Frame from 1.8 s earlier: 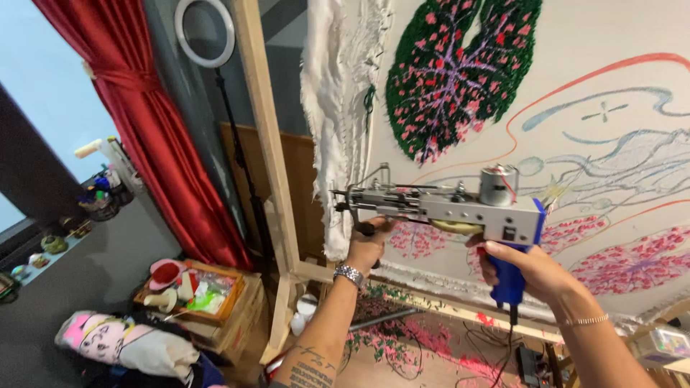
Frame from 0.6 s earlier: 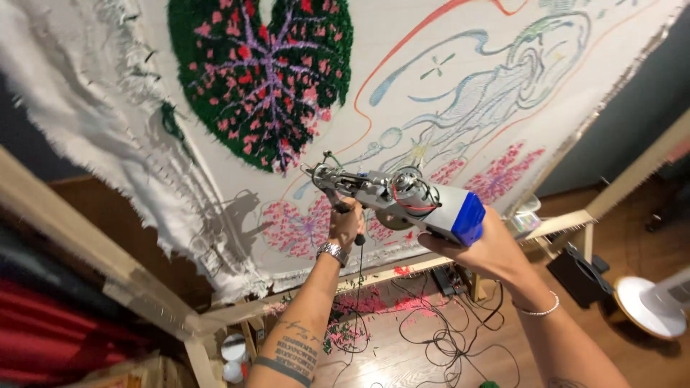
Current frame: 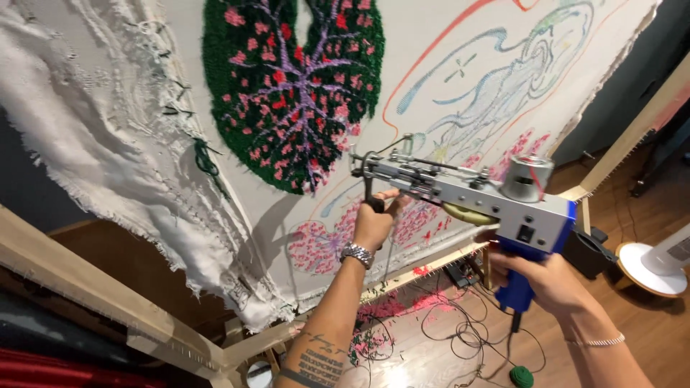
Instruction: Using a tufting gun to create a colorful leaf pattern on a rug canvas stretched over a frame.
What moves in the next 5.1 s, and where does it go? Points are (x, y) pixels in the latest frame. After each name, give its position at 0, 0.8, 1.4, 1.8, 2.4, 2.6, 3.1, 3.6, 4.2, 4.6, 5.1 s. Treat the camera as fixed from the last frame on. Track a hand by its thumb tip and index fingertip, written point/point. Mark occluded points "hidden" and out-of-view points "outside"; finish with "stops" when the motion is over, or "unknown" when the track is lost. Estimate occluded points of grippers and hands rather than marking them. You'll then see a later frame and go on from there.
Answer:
silver and blue tufting gun: (477, 202) (472, 190) (460, 185) (424, 174) (454, 196) (458, 196) (457, 193) (460, 195) (468, 203) (474, 199) (472, 194)
left hand: (403, 198)/(398, 195) (404, 176)/(401, 181) (399, 174)/(394, 174) (381, 162)/(375, 164) (398, 180)/(394, 175) (402, 184)/(392, 179) (399, 180)/(392, 176) (401, 182)/(391, 175) (404, 189)/(397, 181) (396, 196)/(396, 180) (392, 195)/(393, 178)
right hand: (498, 258)/(494, 253) (480, 249)/(477, 235) (466, 244)/(462, 227) (425, 228)/(425, 216) (461, 255)/(458, 233) (466, 256)/(462, 234) (464, 254)/(460, 231) (466, 255)/(461, 233) (477, 267)/(474, 251) (485, 261)/(479, 251) (483, 259)/(468, 241)

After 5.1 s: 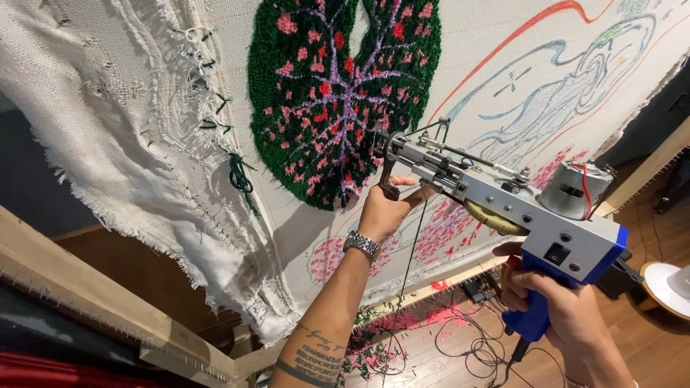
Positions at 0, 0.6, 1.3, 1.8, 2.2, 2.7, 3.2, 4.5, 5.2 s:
silver and blue tufting gun: (502, 205) (475, 194) (433, 197) (434, 192) (429, 193) (434, 194) (499, 212) (481, 194) (439, 189)
left hand: (412, 201)/(415, 183) (413, 183)/(401, 179) (378, 171)/(362, 167) (379, 167)/(366, 171) (376, 166)/(369, 165) (377, 166)/(368, 160) (422, 195)/(433, 192) (424, 197)/(419, 205) (397, 171)/(394, 176)
right hand: (517, 277)/(499, 256) (490, 261)/(479, 243) (433, 255)/(431, 239) (439, 252)/(437, 239) (436, 252)/(429, 239) (441, 252)/(436, 236) (511, 275)/(503, 243) (496, 260)/(494, 242) (457, 246)/(454, 235)

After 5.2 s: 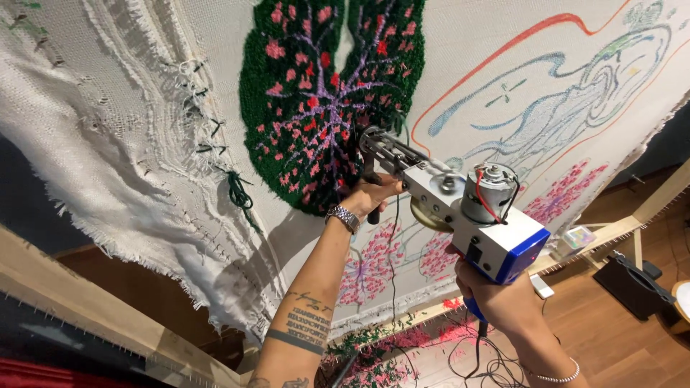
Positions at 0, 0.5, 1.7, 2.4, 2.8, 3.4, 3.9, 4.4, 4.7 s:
silver and blue tufting gun: (442, 205) (467, 212) (494, 215) (448, 201) (467, 209) (523, 221) (502, 223) (481, 213) (450, 208)
left hand: (402, 186)/(399, 190) (413, 193)/(414, 199) (429, 217)/(429, 220) (403, 181)/(405, 187) (411, 190)/(413, 195) (441, 210)/(447, 213) (435, 227)/(427, 232) (430, 211)/(418, 220) (409, 194)/(408, 198)
right hand: (458, 266)/(455, 255) (481, 278)/(476, 251) (511, 282)/(504, 263) (463, 264)/(458, 250) (480, 273)/(477, 249) (535, 298)/(520, 266) (519, 294)/(507, 269) (500, 281)/(496, 260) (470, 275)/(464, 256)

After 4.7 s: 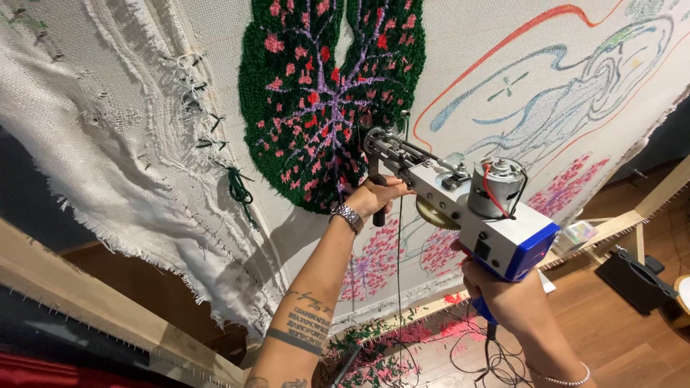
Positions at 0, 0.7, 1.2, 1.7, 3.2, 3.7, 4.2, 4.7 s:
silver and blue tufting gun: (447, 203) (481, 209) (516, 218) (490, 216) (464, 201) (463, 196) (518, 215) (506, 213)
left hand: (407, 189)/(406, 194) (421, 195)/(423, 195) (435, 209)/(438, 209) (424, 219)/(427, 221) (414, 191)/(411, 200) (409, 185)/(413, 188) (437, 204)/(446, 207) (431, 224)/(430, 226)
right hand: (466, 269)/(460, 250) (496, 274)/(495, 253) (528, 293)/(515, 261) (507, 285)/(498, 262) (476, 263)/(472, 252) (478, 259)/(473, 244) (534, 291)/(527, 268) (529, 288)/(512, 261)

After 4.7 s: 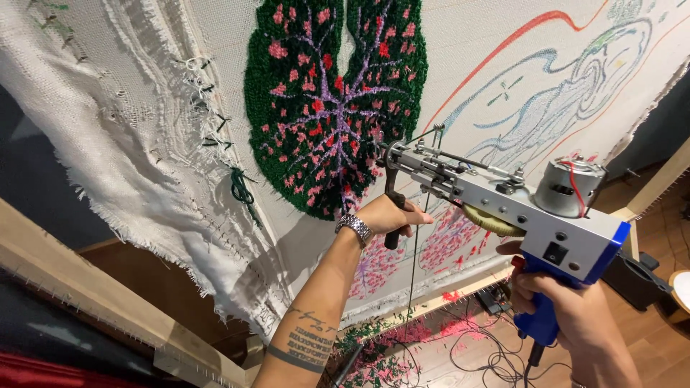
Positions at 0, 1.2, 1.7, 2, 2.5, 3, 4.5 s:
silver and blue tufting gun: (501, 207) (458, 185) (479, 203) (513, 214) (523, 213) (503, 209) (466, 200)
left hand: (429, 220)/(428, 223) (414, 179)/(415, 181) (424, 196)/(420, 192) (444, 202)/(437, 193) (449, 214)/(442, 223) (435, 217)/(423, 223) (419, 194)/(416, 203)
right hand: (525, 278)/(508, 253) (475, 245)/(470, 232) (498, 267)/(498, 252) (529, 283)/(518, 258) (544, 287)/(541, 276) (523, 279)/(508, 249) (480, 264)/(474, 248)

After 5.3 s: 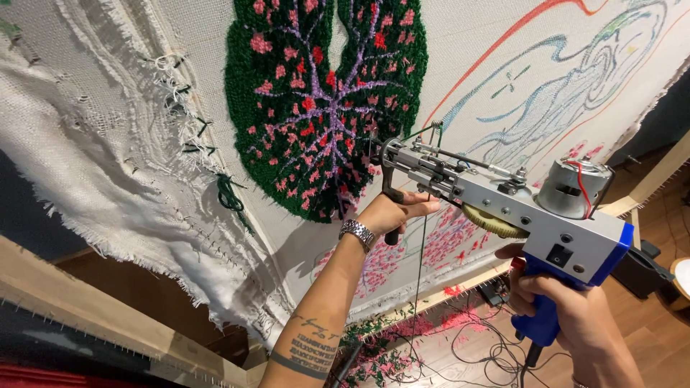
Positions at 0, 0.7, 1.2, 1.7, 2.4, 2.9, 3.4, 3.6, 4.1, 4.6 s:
silver and blue tufting gun: (505, 208) (470, 197) (467, 191) (482, 198) (533, 214) (509, 206) (497, 200) (478, 195) (465, 187) (477, 190)
left hand: (437, 208)/(433, 205) (419, 192)/(420, 193) (415, 188)/(415, 186) (422, 188)/(420, 188) (452, 214)/(453, 215) (432, 218)/(430, 222) (430, 210)/(427, 212) (424, 195)/(419, 200) (417, 184)/(415, 183) (420, 180)/(420, 180)
right hand: (523, 281)/(504, 258) (493, 264)/(488, 252) (482, 259)/(473, 244) (498, 263)/(489, 246) (558, 296)/(548, 278) (532, 284)/(510, 260) (516, 275)/(500, 251) (493, 264)/(478, 243) (481, 255)/(472, 239) (496, 259)/(484, 240)

